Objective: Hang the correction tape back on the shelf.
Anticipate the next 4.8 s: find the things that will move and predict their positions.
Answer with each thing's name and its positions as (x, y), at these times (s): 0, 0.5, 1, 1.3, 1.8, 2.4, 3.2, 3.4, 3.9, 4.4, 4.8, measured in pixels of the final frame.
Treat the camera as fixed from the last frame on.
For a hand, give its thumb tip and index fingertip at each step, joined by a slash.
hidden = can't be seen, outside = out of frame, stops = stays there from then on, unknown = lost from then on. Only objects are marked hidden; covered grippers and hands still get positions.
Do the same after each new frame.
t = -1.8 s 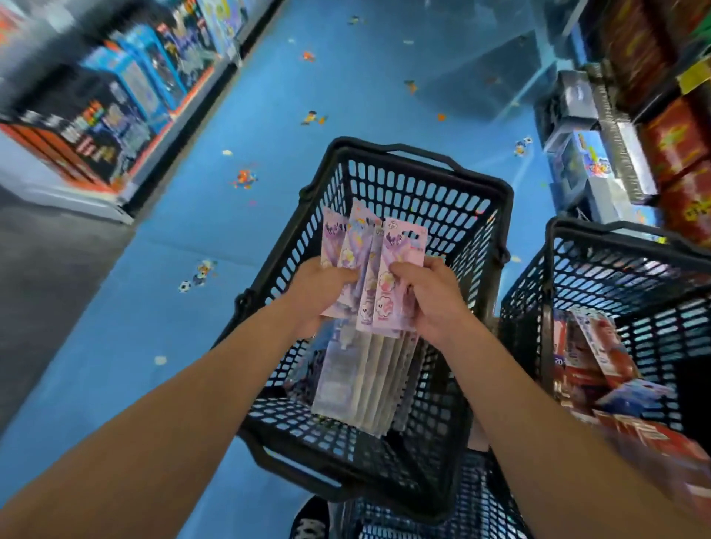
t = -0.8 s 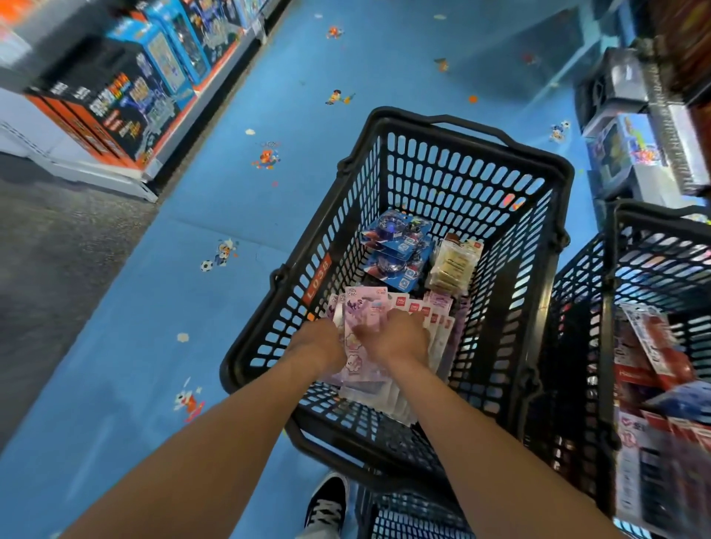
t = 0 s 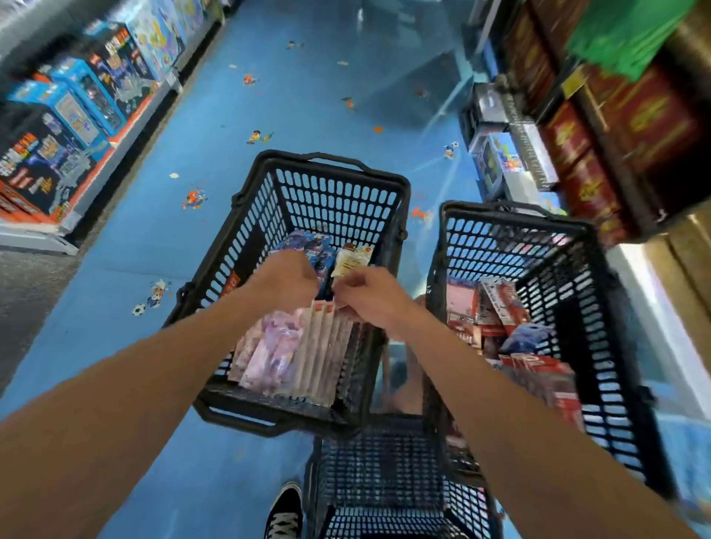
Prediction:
bunch of red-topped correction tape packs: (542, 389) (542, 389) (528, 400) (524, 401) (528, 398) (522, 346) (496, 478) outside outside hidden hidden
left hand: (315, 279)/(310, 292) (588, 397)/(541, 376) (573, 443)/(564, 429) (566, 435)/(555, 427) (568, 431)/(554, 418) (595, 401)/(572, 380) outside outside unknown
right hand: (347, 293)/(349, 300) (594, 378)/(615, 389) (562, 388)/(559, 401) (551, 388)/(543, 399) (557, 389)/(553, 395) (575, 362)/(580, 368) outside outside unknown

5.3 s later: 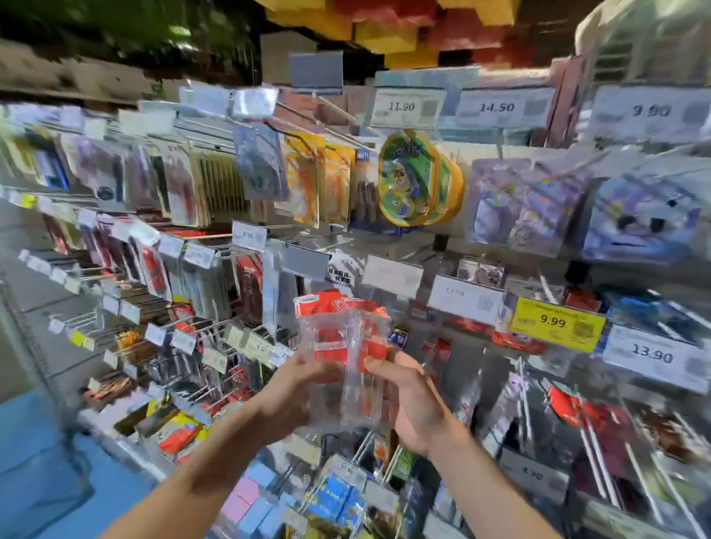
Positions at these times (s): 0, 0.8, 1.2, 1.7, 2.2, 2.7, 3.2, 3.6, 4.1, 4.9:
bunch of red-topped correction tape packs: (343, 361) (233, 394) (253, 390) (335, 457) (318, 515) (308, 503) (326, 484) (336, 473) (311, 506) (332, 476)
red-topped correction tape pack: hidden (418, 478) (398, 520) (392, 515) (387, 486) (398, 445) (395, 451) (395, 455) (393, 459) (407, 431)
left hand: (348, 379)/(357, 366) (223, 464)/(277, 398) (230, 440)/(291, 391) (317, 497)/(352, 463) (319, 535)/(326, 527) (309, 521)/(319, 504) (328, 500)/(345, 499) (333, 498)/(362, 478) (307, 538)/(323, 500) (329, 502)/(350, 479)
right hand: (362, 367)/(355, 357) (405, 468)/(429, 458) (383, 491)/(412, 460) (381, 520)/(395, 492) (384, 477)/(386, 467) (399, 450)/(402, 431) (393, 447)/(393, 449) (397, 454)/(384, 459) (394, 445)/(389, 445) (413, 438)/(413, 431)

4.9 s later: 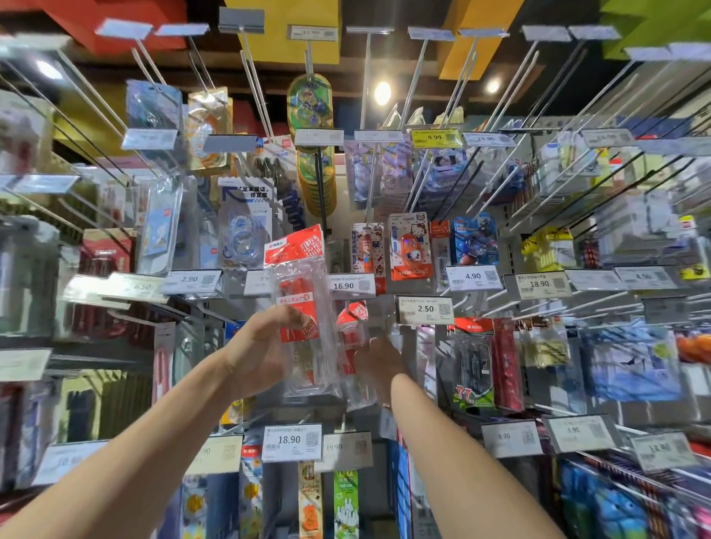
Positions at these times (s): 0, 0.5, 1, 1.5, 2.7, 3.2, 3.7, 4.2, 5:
bunch of red-topped correction tape packs: (302, 311) (306, 345) (280, 333) (287, 286) (299, 329) (283, 321) (287, 292) (293, 284) (291, 286)
red-topped correction tape pack: (354, 353) (347, 338) hidden hidden hidden hidden hidden hidden hidden
red-topped correction tape pack: hidden hidden (366, 383) (359, 354) (341, 347) hidden hidden hidden hidden
red-topped correction tape pack: hidden hidden hidden hidden hidden (334, 360) (364, 374) (351, 357) (350, 357)
left hand: (307, 336)/(322, 330) (333, 358)/(344, 344) (311, 323)/(324, 318) (308, 272)/(323, 263) (324, 319)/(338, 321) (307, 316)/(329, 329) (305, 279)/(326, 293) (314, 272)/(329, 289) (314, 274)/(325, 286)
right hand: (364, 354)/(360, 355) (306, 379)/(313, 344) (361, 396)/(359, 380) (366, 381)/(356, 352) (336, 355)/(329, 345) (330, 378)/(335, 349) (372, 386)/(363, 365) (360, 359)/(354, 345) (359, 364)/(354, 354)

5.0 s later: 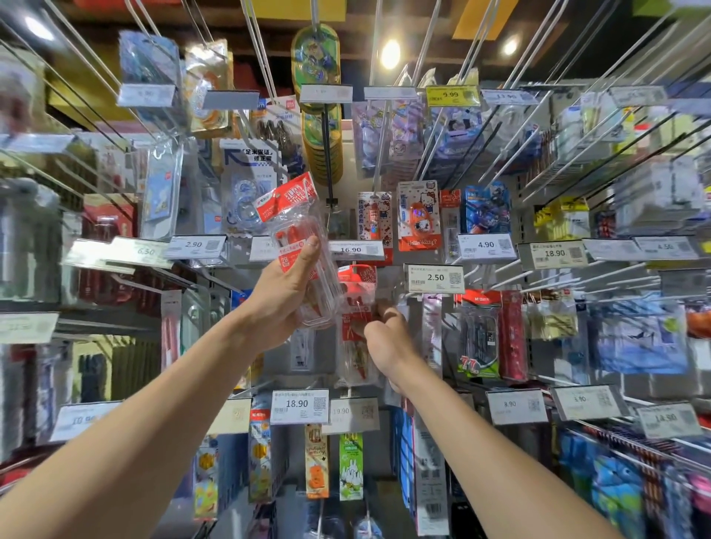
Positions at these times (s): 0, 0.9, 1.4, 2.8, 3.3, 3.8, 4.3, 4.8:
bunch of red-topped correction tape packs: (298, 251) (303, 305) (292, 298) (299, 256) (345, 325) (352, 318) (355, 322) (358, 321)
red-topped correction tape pack: (358, 325) (343, 322) (343, 322) hidden hidden hidden hidden hidden
red-topped correction tape pack: hidden hidden (369, 338) (356, 328) hidden hidden hidden hidden
left hand: (322, 239)/(333, 253) (331, 300)/(345, 305) (303, 280)/(328, 299) (316, 244)/(336, 269) (345, 324)/(371, 347) (347, 311)/(360, 338) (348, 319)/(358, 345) (355, 349)/(346, 354)
right hand: (367, 332)/(362, 322) (309, 344)/(314, 315) (365, 350)/(365, 345) (369, 337)/(372, 332) (344, 332)/(337, 332) (349, 314)/(344, 328) (352, 317)/(355, 342) (365, 337)/(377, 351)

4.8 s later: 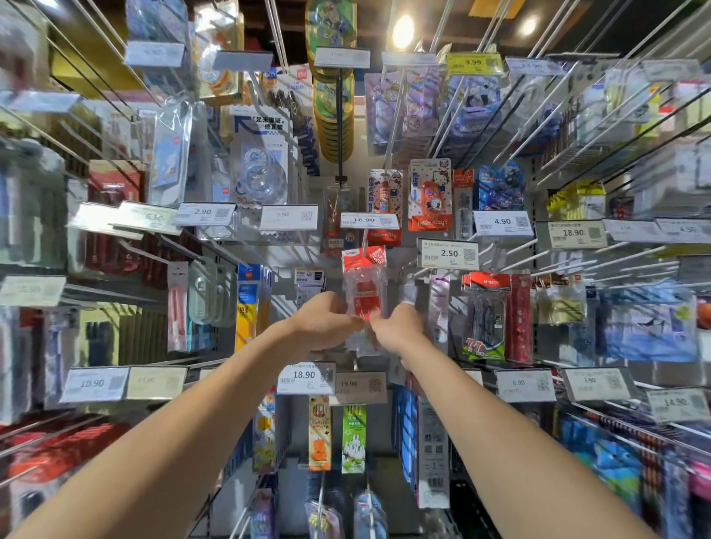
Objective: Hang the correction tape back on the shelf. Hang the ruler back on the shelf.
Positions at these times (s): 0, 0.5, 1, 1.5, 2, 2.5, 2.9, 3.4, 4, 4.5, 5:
left hand: (365, 323)/(354, 328) (366, 340)/(366, 315) (427, 252)/(412, 268) outside unknown
right hand: (374, 313)/(385, 326) (392, 343)/(393, 330) (465, 251)/(470, 256) unknown

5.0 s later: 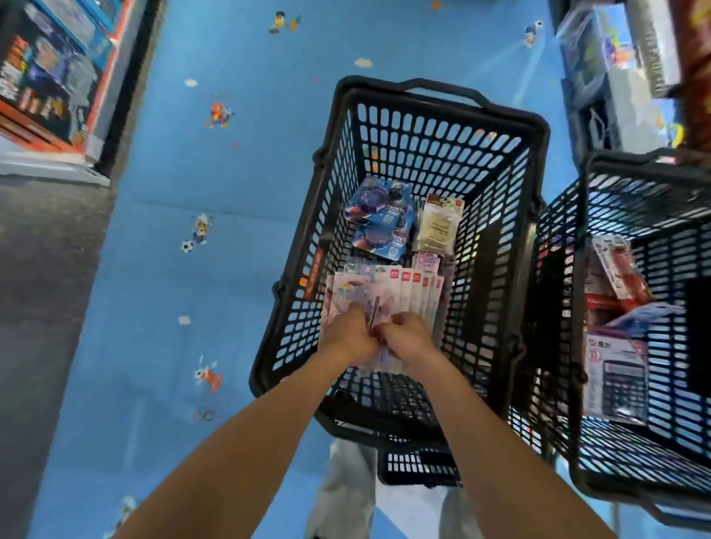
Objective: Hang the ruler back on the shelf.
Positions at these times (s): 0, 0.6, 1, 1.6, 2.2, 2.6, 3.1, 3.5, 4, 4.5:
bunch of pink ruler packs: (361, 311) (377, 312) (372, 315) (389, 312) (634, 384) outside hidden hidden hidden hidden
left hand: (381, 339)/(361, 318) (369, 323)/(340, 316) (361, 327)/(344, 309) (374, 315)/(383, 299) (648, 367)/(646, 387) outside unknown
right hand: (376, 336)/(377, 336) (378, 313)/(383, 304) (363, 321)/(363, 315) (372, 315)/(375, 305) (612, 410)/(651, 389) outside unknown

